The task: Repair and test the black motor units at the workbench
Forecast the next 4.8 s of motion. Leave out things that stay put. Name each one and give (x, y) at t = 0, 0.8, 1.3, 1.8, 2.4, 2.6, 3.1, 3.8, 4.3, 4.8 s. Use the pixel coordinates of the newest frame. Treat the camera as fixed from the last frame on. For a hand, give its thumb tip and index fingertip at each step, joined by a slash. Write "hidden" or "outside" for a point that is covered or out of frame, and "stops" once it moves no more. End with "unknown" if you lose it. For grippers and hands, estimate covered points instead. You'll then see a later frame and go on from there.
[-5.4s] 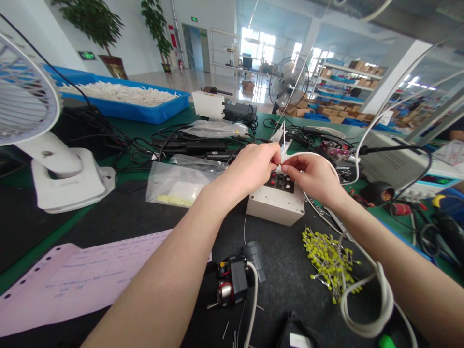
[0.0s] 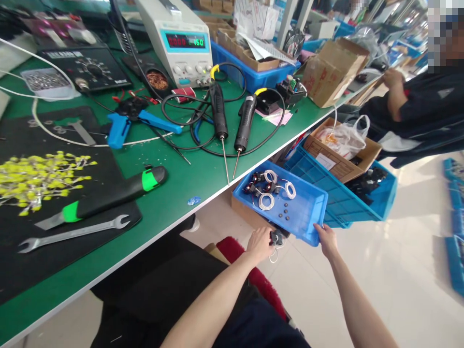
black motor unit with white cable: (276, 238) (280, 230) (279, 230) (279, 230) (279, 231) (280, 233) (282, 236) (283, 245) (283, 245) hidden
left hand: (277, 242)/(274, 234) (280, 231)/(275, 230) unknown

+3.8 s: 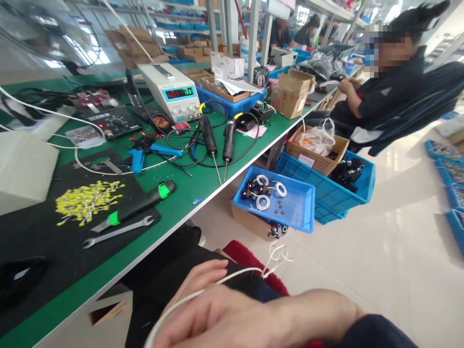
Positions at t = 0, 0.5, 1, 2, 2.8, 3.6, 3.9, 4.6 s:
long white cable: (210, 286) outside hidden outside outside outside stops

